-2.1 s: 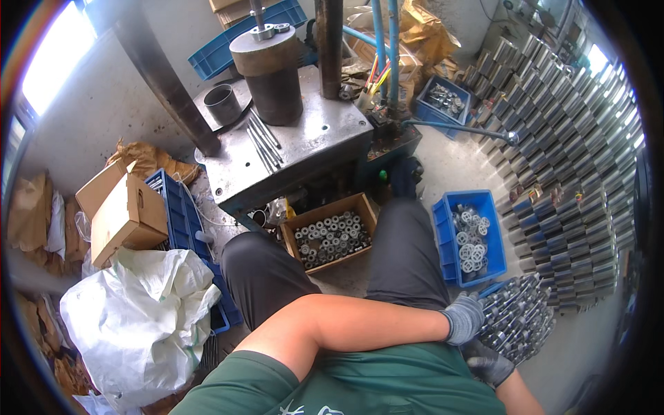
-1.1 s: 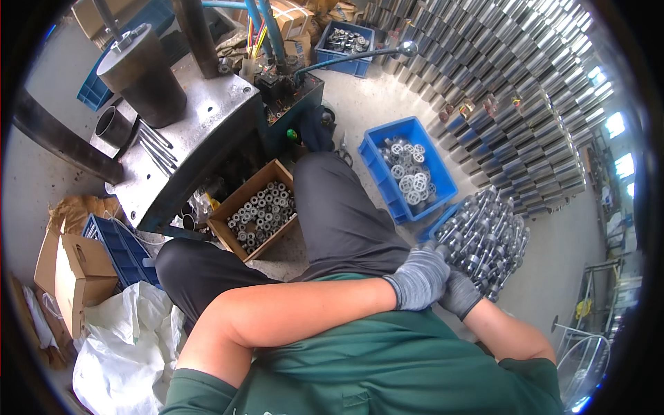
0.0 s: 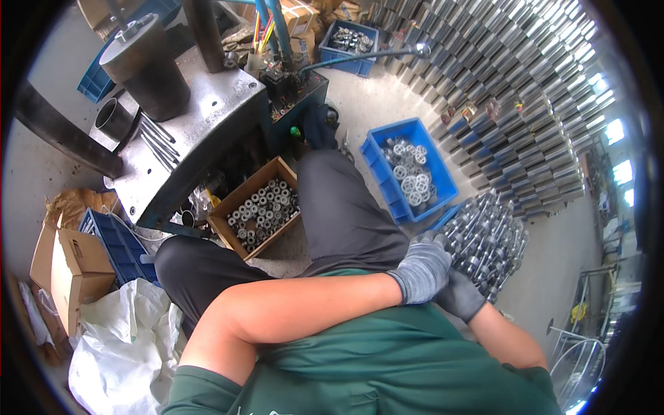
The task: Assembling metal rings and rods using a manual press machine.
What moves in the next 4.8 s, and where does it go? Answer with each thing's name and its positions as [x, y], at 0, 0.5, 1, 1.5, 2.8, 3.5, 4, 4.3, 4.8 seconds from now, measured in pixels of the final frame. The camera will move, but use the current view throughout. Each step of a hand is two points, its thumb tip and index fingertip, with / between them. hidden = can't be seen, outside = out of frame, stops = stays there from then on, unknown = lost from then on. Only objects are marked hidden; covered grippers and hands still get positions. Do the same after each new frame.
left hand: [441, 274]/[439, 260] [440, 293]/[445, 273] [438, 281]/[446, 259] [283, 124]/[275, 117] [312, 157]/[308, 149] [315, 176]/[308, 171] [311, 156]/[302, 148] [286, 154]/[277, 143] [272, 167]/[265, 155]
right hand: [427, 291]/[427, 266] [429, 293]/[433, 269] [429, 283]/[429, 277] [444, 311]/[445, 299] [437, 261]/[435, 253] [430, 267]/[432, 258] [464, 235]/[461, 229] [446, 52]/[442, 44] [406, 18]/[404, 10]

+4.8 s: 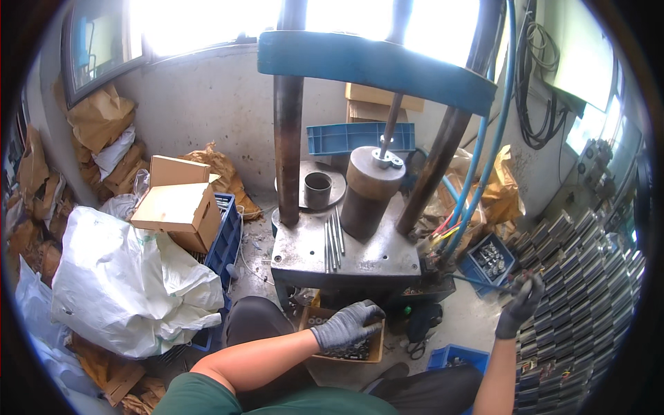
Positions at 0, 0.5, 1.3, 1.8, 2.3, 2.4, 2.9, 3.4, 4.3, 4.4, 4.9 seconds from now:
blue press lever with ball knob: [488, 284] [484, 259] [504, 266] [487, 269] [473, 292] [480, 295] [491, 304] stops
handful of small metal rings: hidden hidden hidden hidden hidden hidden hidden [387, 268] [371, 251] [368, 249] [371, 246]
left hand: [380, 326]/[381, 315] [366, 260]/[367, 251] [324, 339]/[323, 331] [323, 335]/[326, 330] [330, 339]/[327, 336] [333, 341]/[331, 339] [327, 351]/[323, 338] [386, 276]/[392, 270] [353, 168]/[350, 156] [357, 144]/[352, 136] [388, 140]/[377, 139]
right hand: [528, 280]/[532, 271] [522, 232]/[525, 224] [556, 231]/[555, 226] [529, 237]/[530, 231] [495, 318]/[499, 311] [484, 335]/[490, 327] [464, 270]/[442, 263] [431, 273]/[432, 260] [370, 262]/[371, 253] [365, 261]/[368, 256] [380, 255]/[383, 252]

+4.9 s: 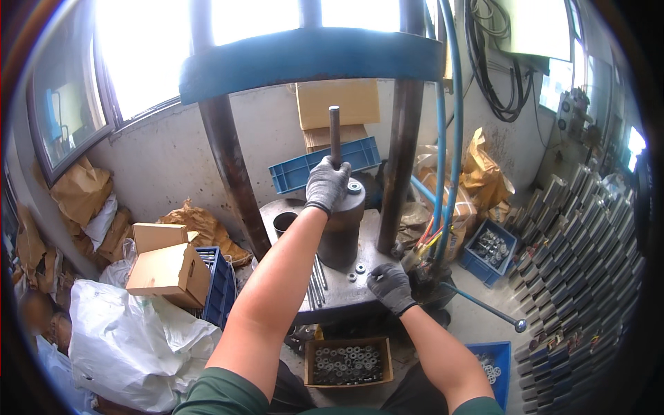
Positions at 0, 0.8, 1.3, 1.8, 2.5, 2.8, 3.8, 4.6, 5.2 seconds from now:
blue press lever with ball knob: [482, 305] [482, 305] [482, 305] [482, 305] [473, 300] [475, 301] [471, 316] [471, 315] [483, 268]
steel shaft with cylindrical rotor: [336, 154] [305, 162] [315, 156] [347, 142] [346, 140] [348, 141] [350, 142] [347, 142] [352, 140]
left hand: [347, 165]/[338, 166] [327, 156]/[324, 156] [333, 154]/[330, 155] [358, 144]/[350, 146] [355, 142]/[346, 147] [357, 142]/[349, 146] stops
right hand: [368, 279]/[371, 275] [350, 188]/[353, 181] [345, 190]/[353, 182] [420, 304]/[421, 298] [488, 331]/[485, 322] [490, 329]/[485, 324] [474, 357]/[483, 356] [482, 360]/[483, 355] [502, 219]/[506, 196]

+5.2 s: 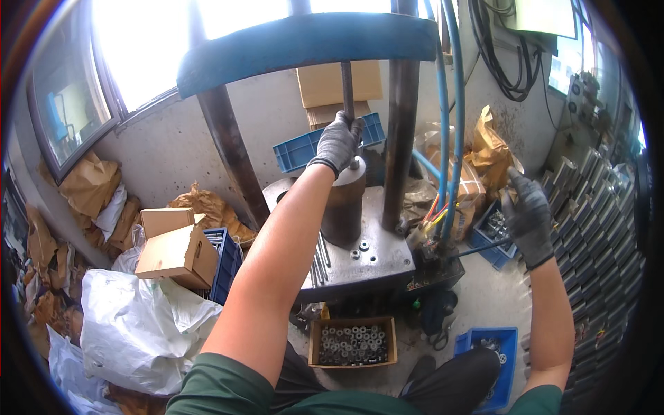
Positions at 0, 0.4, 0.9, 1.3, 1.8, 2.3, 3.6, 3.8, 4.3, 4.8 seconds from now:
blue press lever with ball knob: [488, 247] [475, 293] [474, 291] [475, 291] [475, 294] [475, 289] [490, 261] [478, 284] [502, 291] [502, 291]
steel shaft with cylindrical rotor: [350, 114] [348, 113] [343, 114] [344, 115] [343, 116] [343, 116] [352, 285] [353, 292] [340, 321] [390, 327]
left hand: [359, 121]/[351, 121] [357, 121]/[350, 121] [354, 120]/[346, 122] [356, 121]/[349, 124] [352, 121]/[347, 123] [353, 120]/[348, 125] [350, 281]/[360, 284] [352, 287]/[359, 288] [342, 298]/[350, 313] [367, 325]/[374, 311]
right hand: [508, 196]/[511, 171] [485, 340]/[485, 334] [487, 330]/[483, 320] [487, 332]/[483, 325] [485, 338]/[480, 334] [491, 321]/[488, 314] [523, 231]/[517, 211] [501, 300]/[500, 290] [366, 328]/[357, 328] [404, 325]/[385, 333]

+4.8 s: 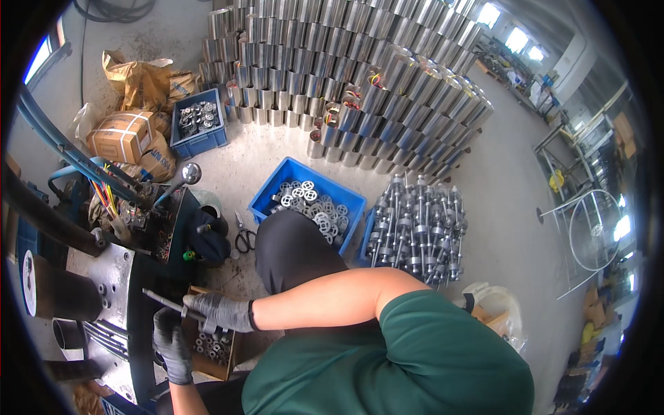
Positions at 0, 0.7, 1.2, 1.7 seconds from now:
steel shaft with cylindrical rotor: [182, 309] [398, 187] stops
left hand: [178, 326]/[170, 310] [201, 330]/[197, 319] [207, 336]/[200, 331] [206, 343]/[198, 337]
right hand: [184, 294]/[188, 315] [389, 186]/[393, 183] [384, 198]/[385, 193] [381, 201]/[384, 196]

